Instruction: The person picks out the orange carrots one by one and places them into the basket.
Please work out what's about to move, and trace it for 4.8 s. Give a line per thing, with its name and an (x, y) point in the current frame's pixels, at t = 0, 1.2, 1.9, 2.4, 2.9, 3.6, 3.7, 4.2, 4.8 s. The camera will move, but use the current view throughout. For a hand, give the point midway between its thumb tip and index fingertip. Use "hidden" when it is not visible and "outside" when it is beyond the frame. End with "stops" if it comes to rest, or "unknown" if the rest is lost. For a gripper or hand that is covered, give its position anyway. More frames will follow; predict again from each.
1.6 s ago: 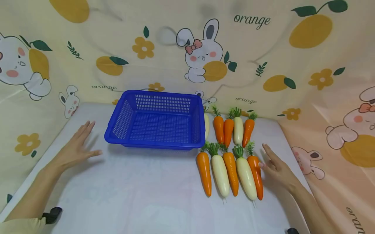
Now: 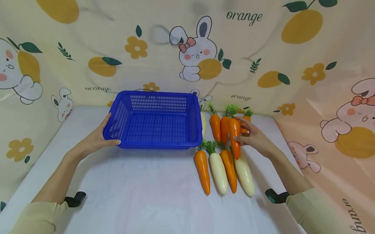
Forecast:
orange toy carrot: (235, 135) (168, 114) (135, 120) (128, 126) stops
right hand: (237, 127) (168, 106) (137, 114) (132, 121) (142, 118) (182, 120) (189, 122) (217, 134) (230, 154)

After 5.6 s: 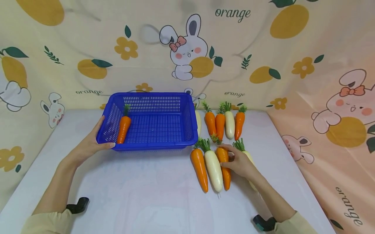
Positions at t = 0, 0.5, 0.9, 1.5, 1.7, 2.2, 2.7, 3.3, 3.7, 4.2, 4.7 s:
light orange toy carrot: (224, 166) (218, 149) (192, 127) (156, 121) (147, 121) (135, 126) (140, 127) stops
right hand: (223, 154) (218, 138) (196, 116) (158, 113) (148, 115) (135, 121) (142, 118) (171, 102) (195, 102) (227, 107) (244, 114)

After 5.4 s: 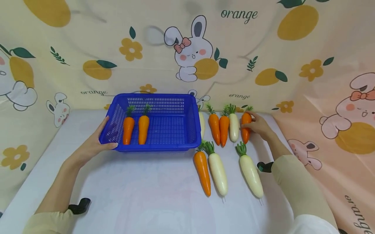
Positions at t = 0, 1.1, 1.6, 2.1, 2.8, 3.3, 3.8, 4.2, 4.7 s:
orange toy carrot: (246, 127) (206, 115) (175, 119) (157, 126) (149, 130) stops
right hand: (247, 118) (208, 104) (175, 109) (156, 117) (152, 123) (172, 112) (204, 109) (223, 114) (226, 121)

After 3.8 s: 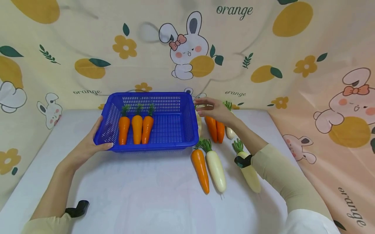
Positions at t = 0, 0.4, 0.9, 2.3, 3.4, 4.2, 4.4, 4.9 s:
orange toy carrot: (220, 130) (220, 130) (222, 128) (202, 112) (156, 128) stops
right hand: (200, 107) (220, 112) (223, 118) (202, 103) (154, 122) (170, 108) (184, 103) (208, 106)

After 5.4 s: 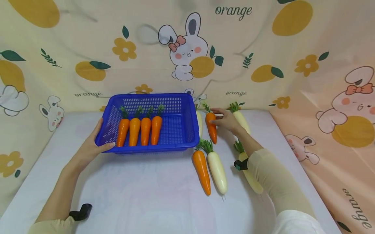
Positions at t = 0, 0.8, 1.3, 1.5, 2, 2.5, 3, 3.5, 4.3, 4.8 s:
orange toy carrot: (212, 127) (211, 123) (205, 116) (198, 113) (174, 117) (167, 126) (169, 129) stops
right hand: (214, 115) (212, 115) (207, 107) (199, 105) (174, 109) (168, 120) (174, 116) (202, 133) (198, 160) (200, 154)

